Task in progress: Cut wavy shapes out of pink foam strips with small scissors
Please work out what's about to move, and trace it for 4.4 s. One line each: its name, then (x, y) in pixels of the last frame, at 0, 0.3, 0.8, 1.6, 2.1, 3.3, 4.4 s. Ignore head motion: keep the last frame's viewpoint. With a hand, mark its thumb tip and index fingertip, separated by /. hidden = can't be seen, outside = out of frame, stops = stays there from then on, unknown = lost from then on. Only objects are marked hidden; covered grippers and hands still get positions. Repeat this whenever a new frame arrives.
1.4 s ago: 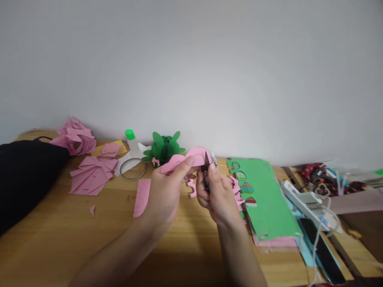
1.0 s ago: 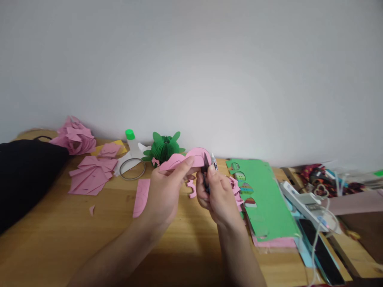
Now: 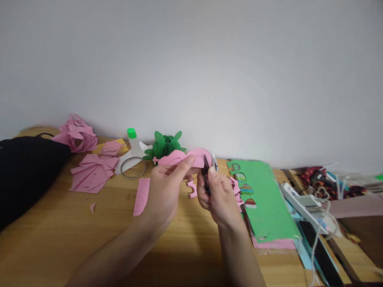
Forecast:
wavy pink foam strip: (184, 159) (186, 157) (186, 157) (188, 155) (188, 153) (189, 150) (190, 149)
left hand: (194, 157)/(197, 167) (201, 160)/(199, 171) (204, 161)/(198, 177) (202, 160)/(197, 173) (201, 160)/(196, 172) (198, 159)/(195, 170) (198, 160)/(196, 170)

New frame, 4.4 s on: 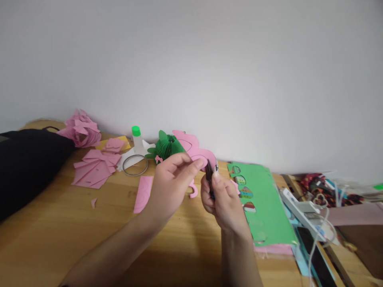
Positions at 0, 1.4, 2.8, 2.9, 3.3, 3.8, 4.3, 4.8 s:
wavy pink foam strip: (195, 149) (200, 150) (203, 150) (204, 151) (204, 151) stops
left hand: (202, 161)/(200, 170) (208, 167)/(203, 174) (207, 165)/(202, 173) (208, 166)/(203, 172) (209, 166)/(204, 174) (206, 163)/(204, 171) (207, 166)/(204, 172) (205, 166)/(202, 175)

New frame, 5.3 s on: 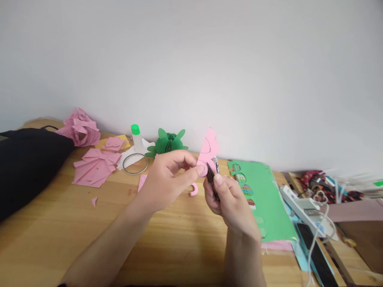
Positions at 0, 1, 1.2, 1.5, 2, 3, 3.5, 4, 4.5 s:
wavy pink foam strip: (209, 151) (210, 159) (210, 160) (211, 161) (212, 162) (213, 166) (212, 169) (212, 171) (212, 173)
small black scissors: (211, 179) (210, 184) (210, 184) (211, 185) (211, 185) (209, 187) stops
left hand: (206, 166)/(203, 175) (201, 174)/(195, 183) (201, 174)/(195, 183) (204, 173)/(197, 184) (201, 172)/(197, 183) (196, 176)/(195, 190) (198, 177)/(196, 190) (196, 179)/(194, 191) (194, 182)/(194, 194)
right hand: (213, 173)/(211, 196) (211, 179)/(215, 205) (212, 178)/(215, 205) (211, 179)/(215, 205) (211, 179)/(215, 205) (210, 182)/(214, 207) (209, 181)/(213, 207) (208, 182)/(215, 209) (206, 184)/(219, 211)

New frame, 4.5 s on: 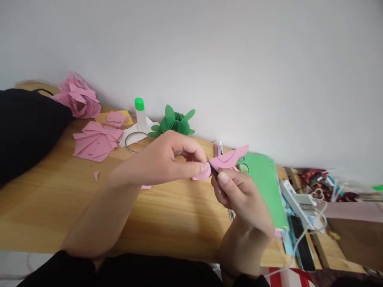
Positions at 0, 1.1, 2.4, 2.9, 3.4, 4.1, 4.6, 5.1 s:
wavy pink foam strip: (226, 160) (223, 146) (216, 161) (224, 144) (235, 137) stops
small black scissors: (217, 175) (266, 164) (235, 171) (277, 171) (224, 167) stops
left hand: (205, 167)/(205, 180) (225, 162)/(227, 158) (213, 127)/(211, 152) (212, 139)/(211, 146) (218, 139)/(220, 146) (220, 142)/(221, 148) (218, 142)/(217, 157) (217, 143)/(216, 158)
right hand: (218, 171)/(227, 199) (245, 162)/(246, 169) (221, 175)/(218, 187) (285, 164)/(249, 158) (229, 164)/(212, 171) (230, 162)/(215, 173) stops

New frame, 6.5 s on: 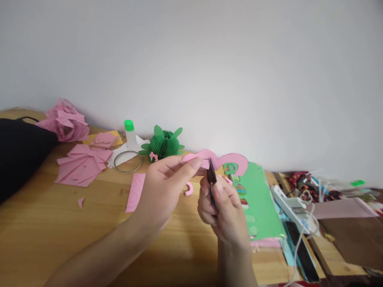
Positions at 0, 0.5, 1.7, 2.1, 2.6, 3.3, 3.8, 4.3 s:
wavy pink foam strip: (215, 160) (216, 161) (215, 161) (212, 162) (208, 159) stops
left hand: (201, 160)/(204, 164) (199, 156)/(200, 159) (203, 160)/(202, 167) (204, 164)/(203, 171) (204, 162)/(205, 167) (201, 158)/(202, 166) (205, 164)/(204, 170) (205, 166)/(207, 176)
right hand: (214, 180)/(204, 196) (214, 181)/(203, 198) (214, 182)/(205, 198) (215, 184)/(206, 199) stops

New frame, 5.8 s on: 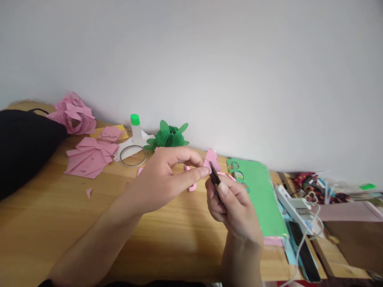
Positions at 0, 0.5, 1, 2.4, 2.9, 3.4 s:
wavy pink foam strip: (211, 160) (211, 160) (211, 161) (209, 168) (206, 174) (202, 179)
left hand: (206, 169)/(205, 179) (208, 166)/(205, 179) (208, 169)/(205, 181) (204, 174)/(199, 189) (202, 178)/(198, 190) (200, 175)/(198, 188)

